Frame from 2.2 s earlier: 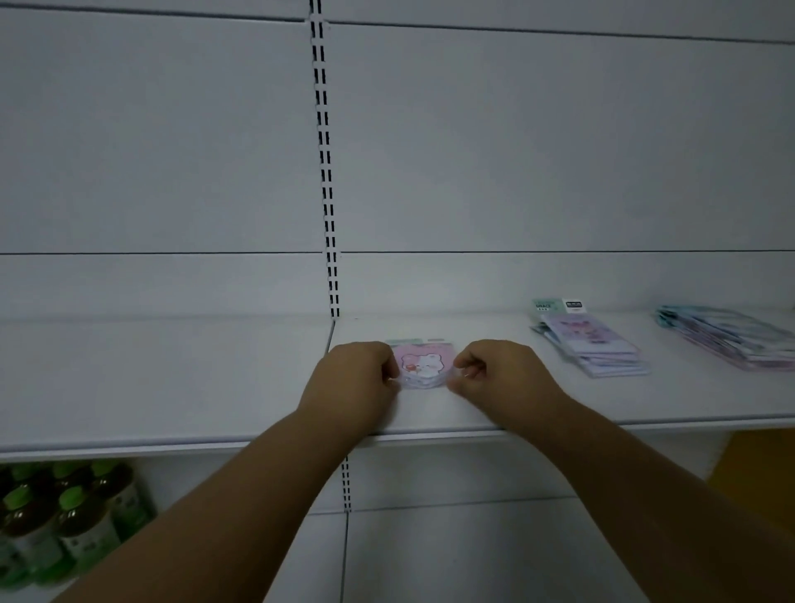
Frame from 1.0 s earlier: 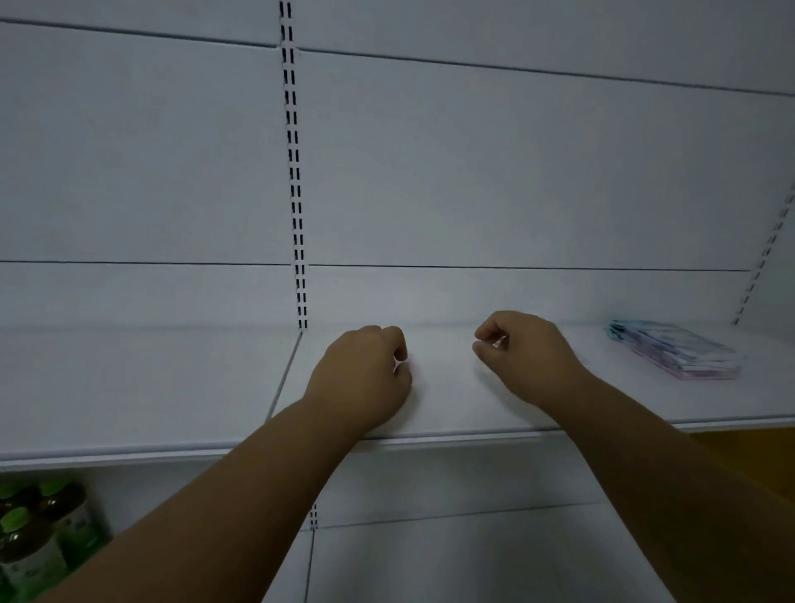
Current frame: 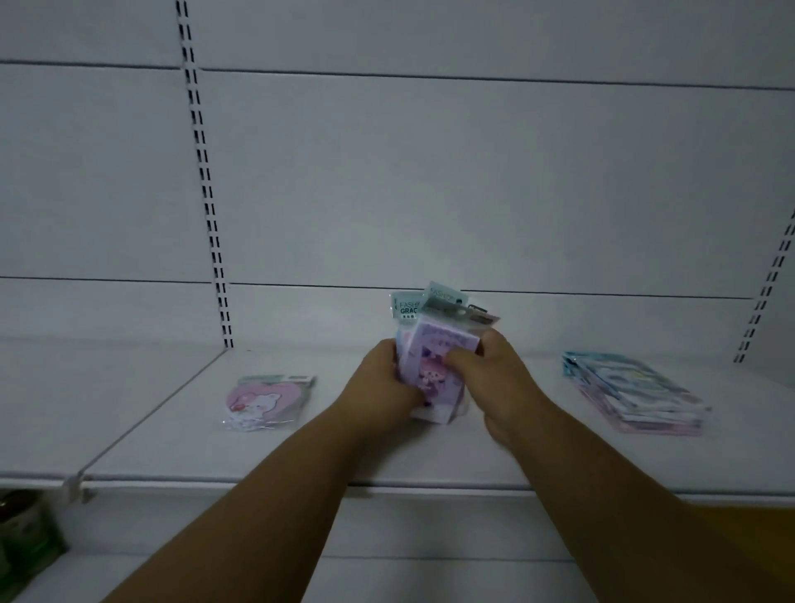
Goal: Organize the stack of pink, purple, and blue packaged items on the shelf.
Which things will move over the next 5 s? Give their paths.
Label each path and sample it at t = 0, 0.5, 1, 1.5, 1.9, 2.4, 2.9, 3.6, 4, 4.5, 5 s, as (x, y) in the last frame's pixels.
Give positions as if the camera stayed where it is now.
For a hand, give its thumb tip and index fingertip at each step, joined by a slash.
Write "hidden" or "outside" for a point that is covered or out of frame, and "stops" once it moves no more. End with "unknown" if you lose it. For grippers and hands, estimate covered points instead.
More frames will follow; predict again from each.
stack of purple packaged notepads: (436, 359) (429, 371) (426, 369) (425, 371) (419, 389) stops
left hand: (438, 393)/(430, 357) (411, 401)/(414, 361) (402, 405)/(409, 380) (396, 408)/(398, 375) (396, 389)/(385, 403) (386, 408)/(371, 419) (390, 414)/(374, 424) (388, 405)/(372, 413) (387, 408)/(373, 416) (359, 402)/(362, 405) (381, 376)/(375, 391)
right hand: (442, 353)/(440, 333) (436, 366)/(435, 354) (432, 391)/(435, 371) (435, 400)/(437, 380) (430, 377)/(446, 410) (435, 426)/(460, 432) (438, 423)/(463, 433) (446, 407)/(458, 421) (446, 419)/(456, 427) (474, 402)/(476, 417) (439, 379)/(446, 392)

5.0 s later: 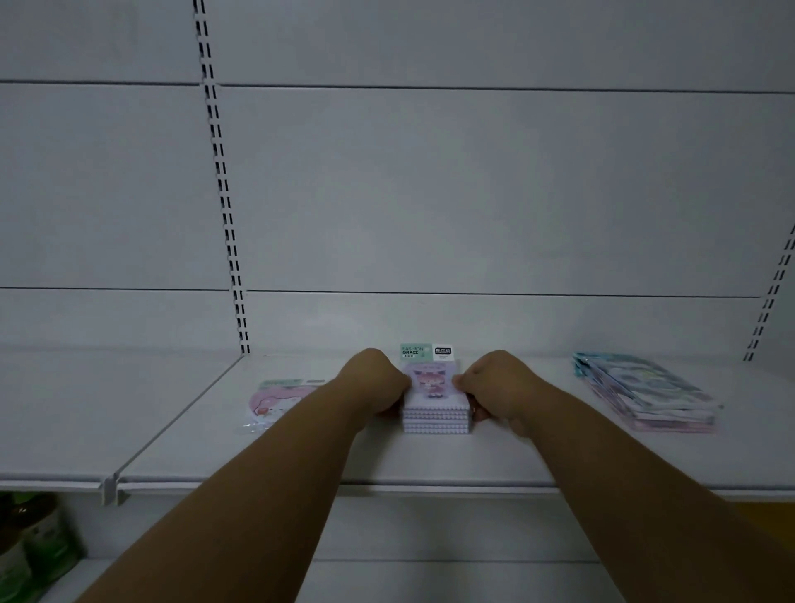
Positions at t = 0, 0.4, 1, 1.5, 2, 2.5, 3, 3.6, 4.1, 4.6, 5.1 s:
stack of blue packaged notepads: (646, 390) (646, 390) (646, 390) (647, 375) (605, 362) (605, 365) (604, 368) (603, 398) stops
left hand: (399, 378)/(394, 393) (395, 363)/(388, 377) (592, 365)/(578, 380) (619, 388)/(602, 374) (600, 365)/(595, 350) (591, 397)/(578, 380) (585, 396)/(566, 383) (573, 382)/(540, 407) (565, 420)/(549, 424) (571, 408)/(552, 425) (567, 413)/(555, 425)
right hand: (456, 380)/(463, 393) (471, 363)/(475, 388) (666, 345)/(693, 369) (648, 382)/(659, 372) (604, 366)/(601, 353) (621, 384)/(613, 381) (624, 389)/(628, 392) (646, 380)/(666, 420) (640, 433)/(657, 436) (647, 416)/(681, 439) (643, 429)/(658, 437)

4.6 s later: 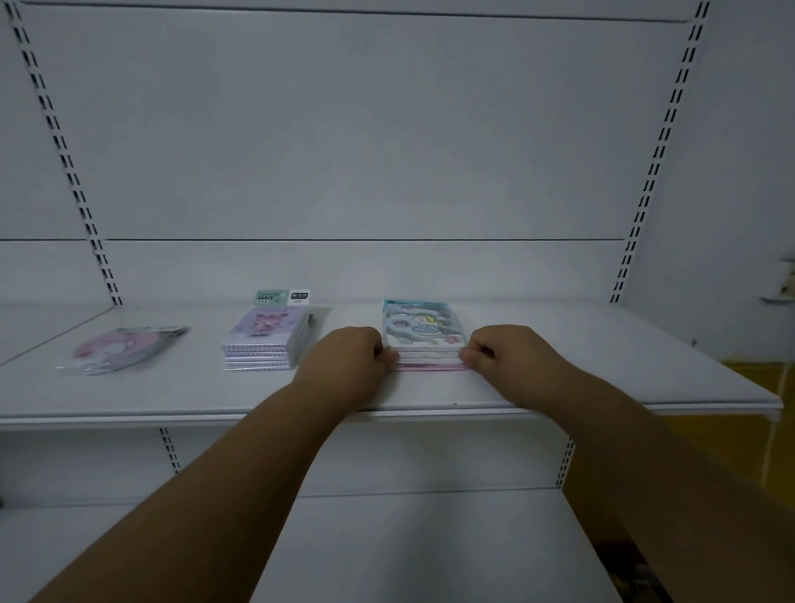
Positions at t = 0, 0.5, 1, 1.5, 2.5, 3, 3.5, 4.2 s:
left hand: (392, 344)/(374, 360) (390, 348)/(377, 359) (384, 354)/(373, 358) (344, 340)/(340, 334) (392, 356)/(379, 359) (389, 356)/(380, 362) (378, 322)/(375, 337) (383, 317)/(374, 340)
right hand: (461, 349)/(483, 367) (459, 360)/(471, 368) (459, 353)/(477, 360) (436, 330)/(464, 324) (464, 346)/(473, 356) (460, 361)/(470, 368) (464, 322)/(470, 348) (463, 324)/(479, 348)

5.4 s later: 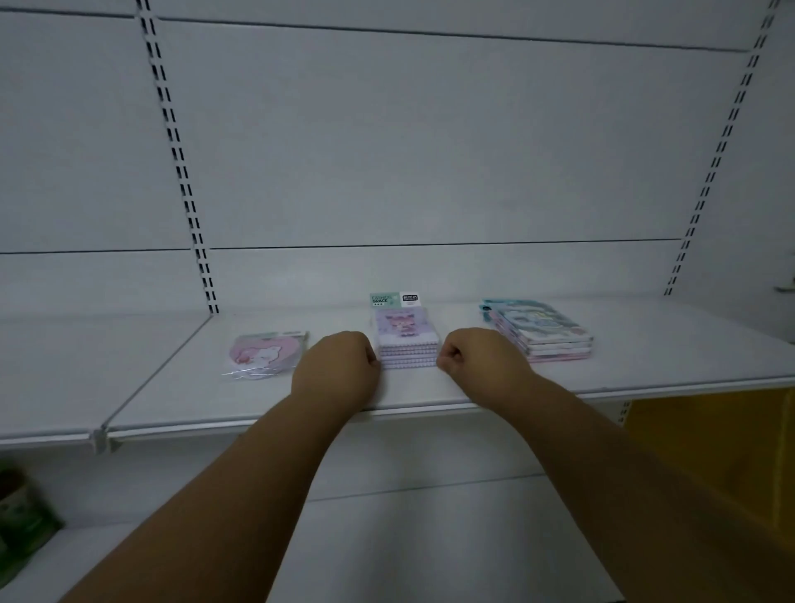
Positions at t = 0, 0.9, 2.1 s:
left hand: (370, 353)/(365, 366) (233, 363)/(226, 339) (205, 370)/(211, 370)
right hand: (441, 355)/(445, 366) (279, 364)/(291, 344) (273, 363)/(283, 354)

